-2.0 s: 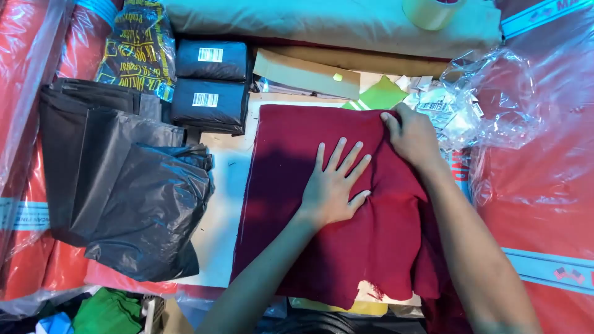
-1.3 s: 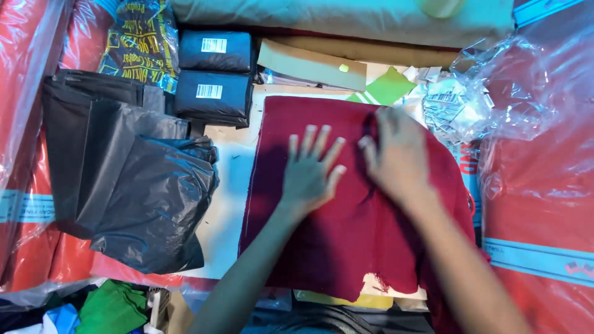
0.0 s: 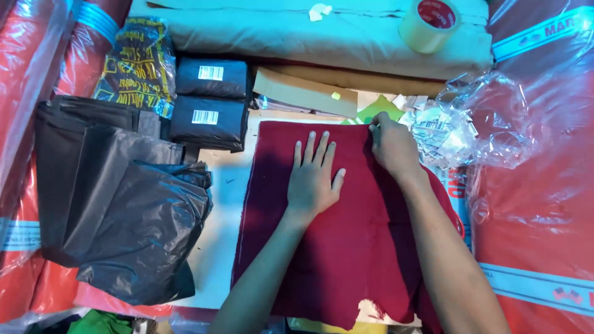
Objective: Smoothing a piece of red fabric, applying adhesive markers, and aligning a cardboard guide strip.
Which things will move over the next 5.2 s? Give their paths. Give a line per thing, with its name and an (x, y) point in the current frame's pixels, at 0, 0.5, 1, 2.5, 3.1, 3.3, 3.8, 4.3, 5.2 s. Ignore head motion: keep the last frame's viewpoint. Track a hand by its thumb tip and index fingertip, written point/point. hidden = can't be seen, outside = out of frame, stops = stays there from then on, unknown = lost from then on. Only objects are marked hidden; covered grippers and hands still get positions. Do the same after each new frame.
dark red fabric: (357, 218) (358, 219) (358, 218) (358, 228) (359, 231) (359, 229) stops
left hand: (344, 171)/(334, 144) (336, 170)/(337, 141) (309, 145)/(300, 120) (323, 270)/(327, 242) (331, 331)/(333, 274) (307, 303)/(325, 275) (322, 307)/(322, 270) (294, 299)/(309, 282) (236, 314)/(245, 294)
right hand: (371, 129)/(373, 126) (340, 147)/(344, 128) (325, 164)/(343, 133) (349, 306)/(332, 288) (341, 291)/(341, 283) (345, 286)/(344, 278) (328, 308)/(326, 296) (331, 313)/(329, 305) (341, 310)/(349, 311)

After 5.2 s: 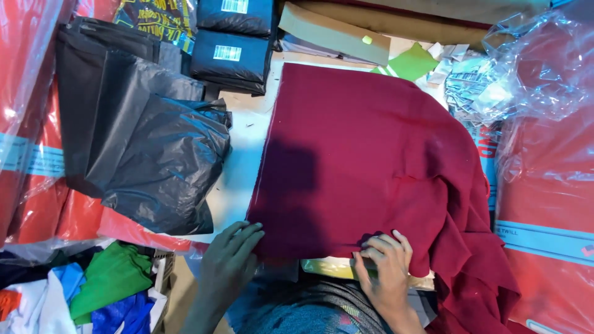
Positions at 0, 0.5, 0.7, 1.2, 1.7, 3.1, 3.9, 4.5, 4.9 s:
left hand: (252, 250)/(262, 231) (237, 235)/(246, 225) (251, 237)/(241, 223) (245, 231)/(237, 221) (245, 230)/(247, 219) (317, 158)/(310, 128) (366, 151)/(367, 121) (381, 130)/(385, 100) (348, 101)/(350, 72)
right hand: (356, 252)/(365, 253) (354, 255)/(344, 247) (329, 264)/(337, 247) (329, 265)/(330, 251) (313, 200)/(330, 162) (352, 189)/(358, 165) (361, 146)/(376, 121) (374, 138)/(390, 115) (360, 128)/(378, 107)

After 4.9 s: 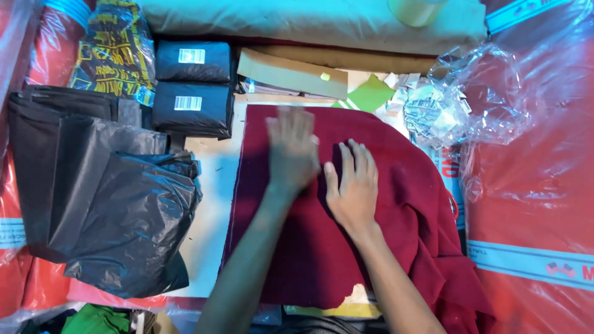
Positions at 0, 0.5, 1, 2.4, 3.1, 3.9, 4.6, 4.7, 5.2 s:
dark red fabric: (347, 204) (348, 203) (349, 203) (350, 210) (348, 212) (348, 210) (356, 214) stops
left hand: (314, 138)/(312, 113) (292, 136)/(286, 111) (310, 147)/(307, 119) (316, 237)/(309, 207) (309, 251)/(305, 220) (350, 186)/(358, 177) (383, 133)/(388, 123) (384, 137)/(392, 124) (369, 132)/(384, 122)
right hand: (327, 166)/(342, 144) (321, 154)/(334, 127) (332, 151)/(337, 127) (318, 195)/(321, 171) (312, 244)/(318, 216) (346, 296)/(342, 312) (358, 284)/(375, 306) (351, 285)/(370, 313) (351, 289)/(373, 320)

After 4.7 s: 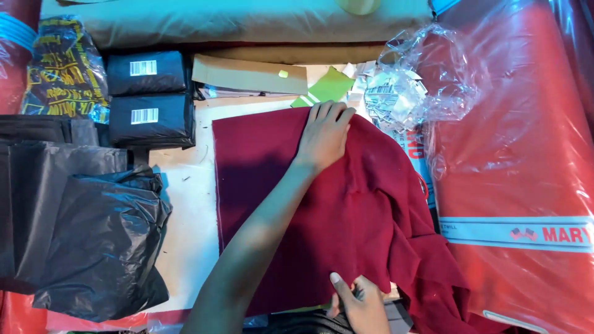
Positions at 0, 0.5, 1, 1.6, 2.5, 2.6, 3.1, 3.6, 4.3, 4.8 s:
lime green swatch with white stripes: (327, 89) (327, 89) (327, 89) (327, 89) (324, 88) (321, 91) (327, 87) (285, 178) (267, 219) (273, 244)
left hand: (347, 126)/(352, 112) (333, 123)/(345, 111) (339, 110)/(335, 105) (292, 212)/(286, 184) (300, 174)/(295, 152) (300, 175)/(294, 153) (298, 175)/(293, 153) (280, 182)/(279, 173) (237, 231)/(242, 234) (221, 261)/(258, 227)
right hand: (332, 275)/(352, 300) (332, 279)/(355, 306) (336, 281)/(358, 310) (298, 241)/(310, 207) (327, 97)/(334, 82) (328, 92)/(332, 87) (336, 85)/(341, 79) (298, 176)/(294, 168) (302, 212)/(299, 193) (267, 284)/(262, 266)

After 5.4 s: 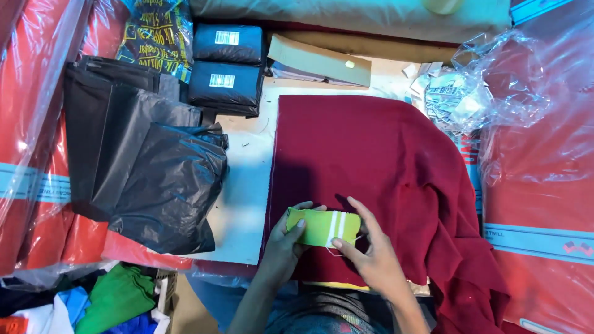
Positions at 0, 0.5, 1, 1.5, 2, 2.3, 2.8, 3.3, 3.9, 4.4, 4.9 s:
lime green swatch with white stripes: (323, 228) (315, 228) (317, 229) (311, 237) (298, 254) (293, 257) (296, 257) (302, 256) (297, 254) (300, 245) hidden
left hand: (306, 220)/(312, 205) (320, 239)/(298, 207) (322, 247)/(299, 203) (286, 245)/(282, 224) (268, 269)/(263, 251) (249, 251)/(246, 236) (266, 263)/(262, 251) (309, 260)/(309, 245) (323, 263)/(332, 240) (330, 263)/(336, 236) (320, 237)/(321, 224)
right hand: (335, 242)/(349, 200) (331, 238)/(329, 221) (340, 242)/(333, 216) (335, 238)/(328, 221) (321, 257)/(318, 238) (317, 260)/(311, 243) (316, 263)/(310, 245) (324, 272)/(312, 243) (340, 267)/(335, 248) (355, 118)/(352, 114) (349, 57)/(350, 49)

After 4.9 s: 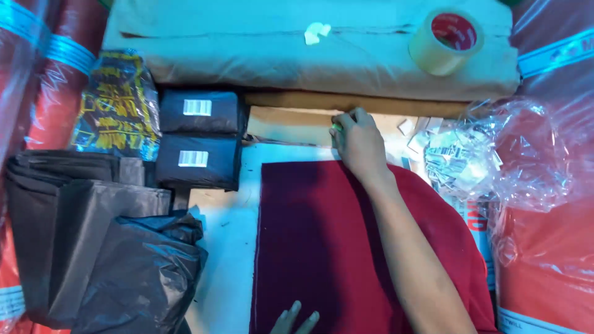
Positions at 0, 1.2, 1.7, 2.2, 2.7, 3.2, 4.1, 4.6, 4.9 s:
small yellow chalk piece: (337, 127) outside (331, 333) outside (332, 331) (332, 332) outside stops
left hand: (314, 332)/(315, 314) outside outside outside outside outside outside outside outside
right hand: (335, 130)/(336, 121) outside outside outside outside outside outside outside outside

